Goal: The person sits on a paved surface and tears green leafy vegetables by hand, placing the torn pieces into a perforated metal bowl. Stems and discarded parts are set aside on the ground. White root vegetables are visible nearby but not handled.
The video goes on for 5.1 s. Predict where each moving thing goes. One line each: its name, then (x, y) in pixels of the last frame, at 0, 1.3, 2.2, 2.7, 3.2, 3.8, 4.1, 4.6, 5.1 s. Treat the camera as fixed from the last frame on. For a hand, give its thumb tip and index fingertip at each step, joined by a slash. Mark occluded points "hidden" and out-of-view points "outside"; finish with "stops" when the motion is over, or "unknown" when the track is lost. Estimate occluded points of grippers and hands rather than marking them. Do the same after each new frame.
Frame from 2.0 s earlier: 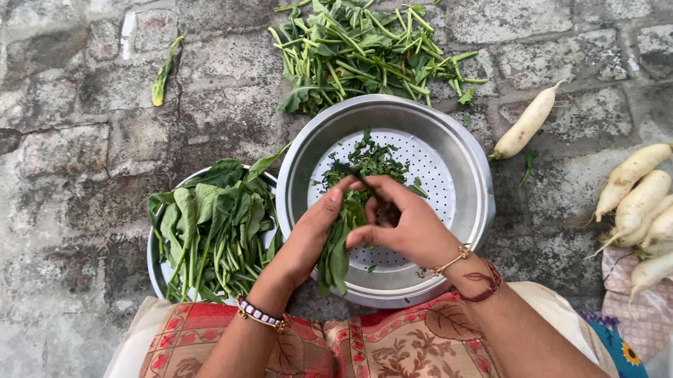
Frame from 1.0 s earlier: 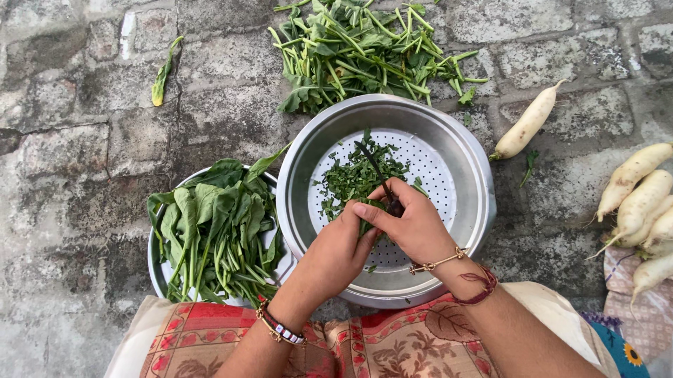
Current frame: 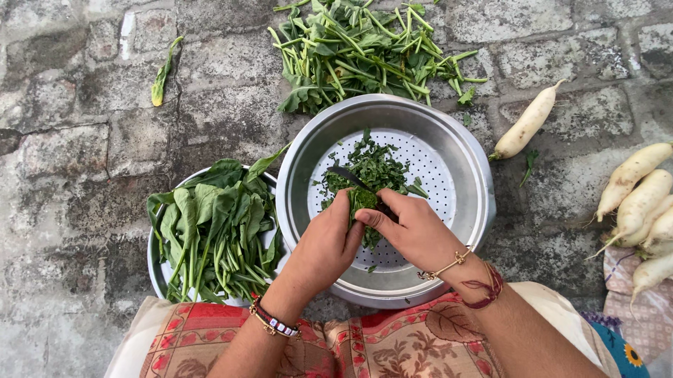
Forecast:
small curved knife with wooden handle: (373, 193) (369, 204) (376, 196) (372, 202) (369, 207) (367, 206) (374, 200) (387, 190) (396, 186)
small bunch of green leaves: (362, 203) (362, 201) (360, 203) (358, 202) (355, 204) (348, 201) (347, 200) (333, 197) (336, 198)
left hand: (361, 222)/(353, 194) (359, 223)/(347, 217) (359, 223)/(351, 192) (355, 220)/(343, 198) (359, 221)/(344, 214) (361, 229)/(351, 218) (347, 216)/(338, 201) (344, 203)/(329, 190) (349, 208)/(330, 167)
right hand: (360, 214)/(380, 215) (356, 207)/(384, 232) (358, 217)/(385, 224) (357, 211)/(382, 230) (357, 209)/(377, 234) (358, 206)/(376, 232) (369, 198)/(383, 237) (374, 203)/(399, 202) (371, 199)/(397, 201)

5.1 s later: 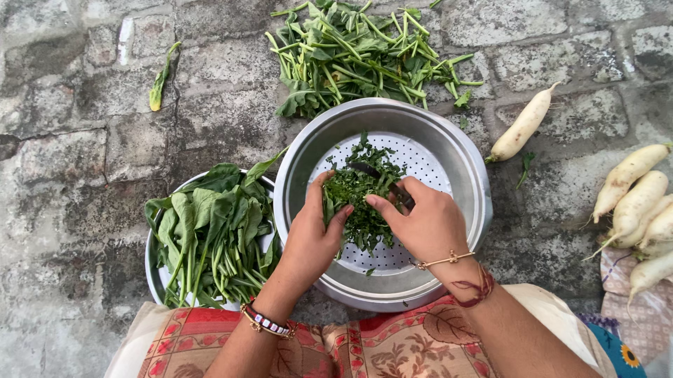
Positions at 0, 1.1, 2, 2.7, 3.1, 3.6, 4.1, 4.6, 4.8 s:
small curved knife with wooden handle: (393, 188) (382, 202) (370, 200) (367, 203) (361, 200) (368, 187) (370, 197) stops
small bunch of green leaves: (334, 201) (359, 204) (350, 199) (351, 204) (350, 205) (341, 199) (352, 199) stops
left hand: (347, 211)/(329, 170) (346, 220)/(355, 194) (347, 216)/(350, 197) (350, 219)/(343, 218) (347, 220)/(348, 211) (338, 210)/(344, 185) (348, 215)/(351, 193) (347, 213)/(347, 194) (350, 214)/(353, 195)
right hand: (369, 202)/(395, 203) (389, 182)/(376, 207) (357, 208)/(376, 223) (358, 205)/(360, 223) (355, 207)/(376, 233) (369, 191)/(382, 230) (354, 213)/(377, 222) (356, 206)/(370, 223) (357, 206)/(369, 226)

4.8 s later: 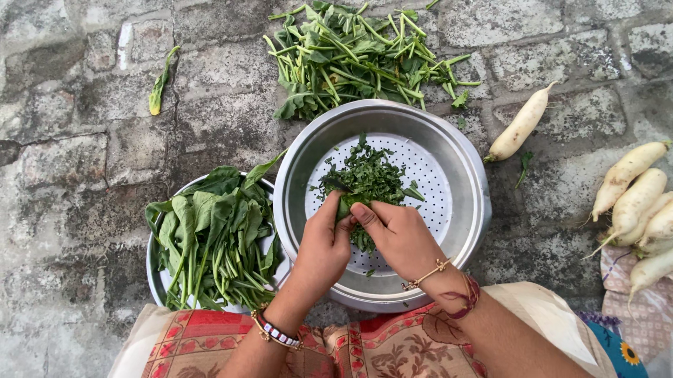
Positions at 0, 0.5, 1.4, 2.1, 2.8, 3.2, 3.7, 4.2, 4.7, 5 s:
small curved knife with wooden handle: (366, 204) (366, 206) (407, 200) (381, 186) (383, 187) (376, 193) (386, 190) (380, 191) (370, 196) (369, 201)
small bunch of green leaves: (349, 205) (355, 202) (314, 191) (336, 200) (350, 212) (355, 209) (353, 210) (341, 199) (349, 205) (344, 206)
left hand: (349, 217)/(351, 198) (341, 221)/(343, 209) (310, 202)/(312, 178) (348, 209)/(334, 190) (360, 218)/(358, 195) (342, 211)/(348, 196) (372, 229)/(368, 192) (331, 201)/(339, 192) (342, 209)/(349, 207) (338, 207)/(345, 205)
right hand: (355, 209)/(368, 228) (349, 211)/(378, 240) (359, 209)/(380, 176) (364, 198)/(363, 194) (370, 197)/(374, 206) (362, 211)/(360, 196) (369, 203)/(372, 198) (362, 205)/(376, 213) (356, 211)/(370, 214) (356, 210)/(371, 225)

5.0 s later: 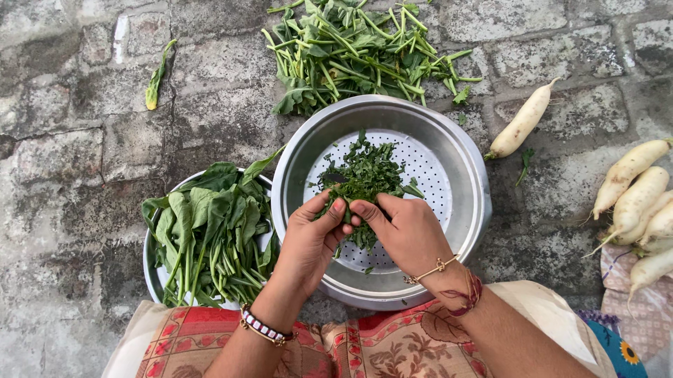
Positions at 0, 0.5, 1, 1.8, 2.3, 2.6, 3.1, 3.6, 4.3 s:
small curved knife with wooden handle: (371, 197) (362, 204) (363, 207) (382, 187) (376, 194) (375, 194) (374, 195) (370, 204) (379, 190)
small bunch of green leaves: (346, 202) (348, 202) (349, 208) (317, 195) (343, 199) (351, 203) (351, 203) (345, 207) (327, 192)
left hand: (339, 203)/(346, 201) (340, 208)/(346, 209) (345, 211)/(353, 209) (310, 189)/(319, 182) (329, 198)/(340, 186) (337, 201)/(354, 191) (347, 206)/(356, 200) (341, 207)/(349, 202) (319, 192)/(328, 179)
right hand: (358, 206)/(373, 221) (352, 208)/(378, 229) (354, 207)/(360, 231) (362, 201)/(398, 209) (352, 211)/(382, 217) (356, 210)/(379, 213) (358, 205)/(376, 216) (357, 209)/(385, 231) (368, 194)/(384, 204)

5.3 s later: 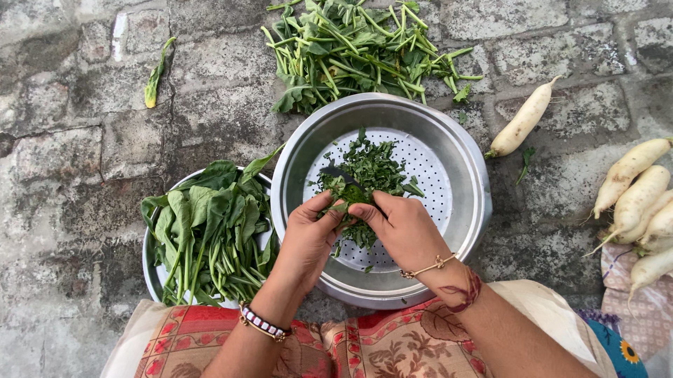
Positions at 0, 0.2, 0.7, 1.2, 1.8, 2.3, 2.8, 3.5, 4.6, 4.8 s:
small curved knife with wooden handle: (368, 194) (367, 201) (356, 199) (356, 201) (388, 190) (371, 191) (378, 186) (371, 193) (358, 205) (353, 204)
small bunch of green leaves: (348, 200) (343, 199) (346, 203) (342, 203) (329, 198) (349, 206) (356, 199) (353, 200) (346, 202) (348, 204)
left hand: (340, 208)/(348, 199) (335, 206)/(341, 196) (342, 209)/(350, 206) (340, 208)/(350, 198) (332, 200)/(334, 178) (338, 201)/(354, 190) (355, 205)/(367, 182) (341, 208)/(355, 197) (339, 207)/(349, 202) (345, 207)/(358, 208)
right hand: (351, 207)/(375, 218) (349, 210)/(380, 226) (346, 210)/(373, 226) (349, 208)/(373, 227) (366, 189)/(393, 197) (351, 220)/(365, 192) (356, 214)/(373, 192) (350, 212)/(372, 210) (348, 210)/(374, 228) (348, 210)/(367, 229)

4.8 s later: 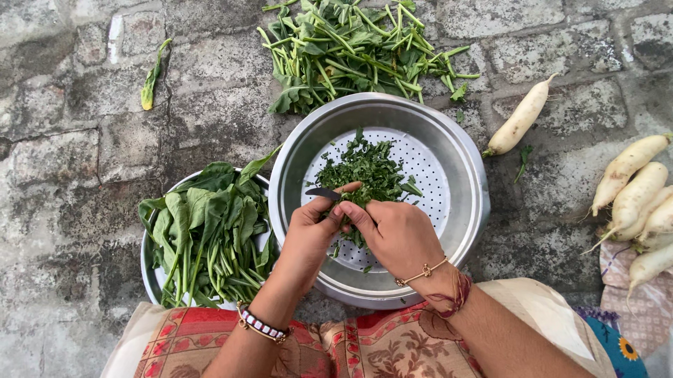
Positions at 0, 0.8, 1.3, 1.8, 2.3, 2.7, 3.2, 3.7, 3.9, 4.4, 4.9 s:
small curved knife with wooden handle: (351, 205) (388, 180) (374, 190) (371, 193) (358, 197) (357, 200) (372, 187) (373, 191) (370, 191) (366, 195) (365, 202)
small bunch of green leaves: (346, 205) (321, 192) (334, 194) (351, 201) (349, 202) (346, 204) (326, 190) (336, 195) (345, 197) stops
left hand: (343, 208)/(356, 208) (315, 190)/(318, 176) (322, 196)/(327, 189) (341, 211)/(351, 198) (341, 211)/(349, 200) (341, 208)/(348, 206) (314, 191)/(320, 177) (325, 198)/(329, 179) (335, 207)/(340, 186) (335, 203)/(338, 185) (339, 206)/(344, 196)
right hand: (346, 210)/(366, 229) (370, 188)/(403, 199) (357, 200)/(383, 211) (355, 211)/(378, 213) (347, 207)/(374, 225) (347, 206)/(371, 229) (358, 196)/(389, 216) (343, 214)/(384, 214) (342, 218)/(376, 213) (346, 209)/(371, 218) (349, 210)/(374, 225)

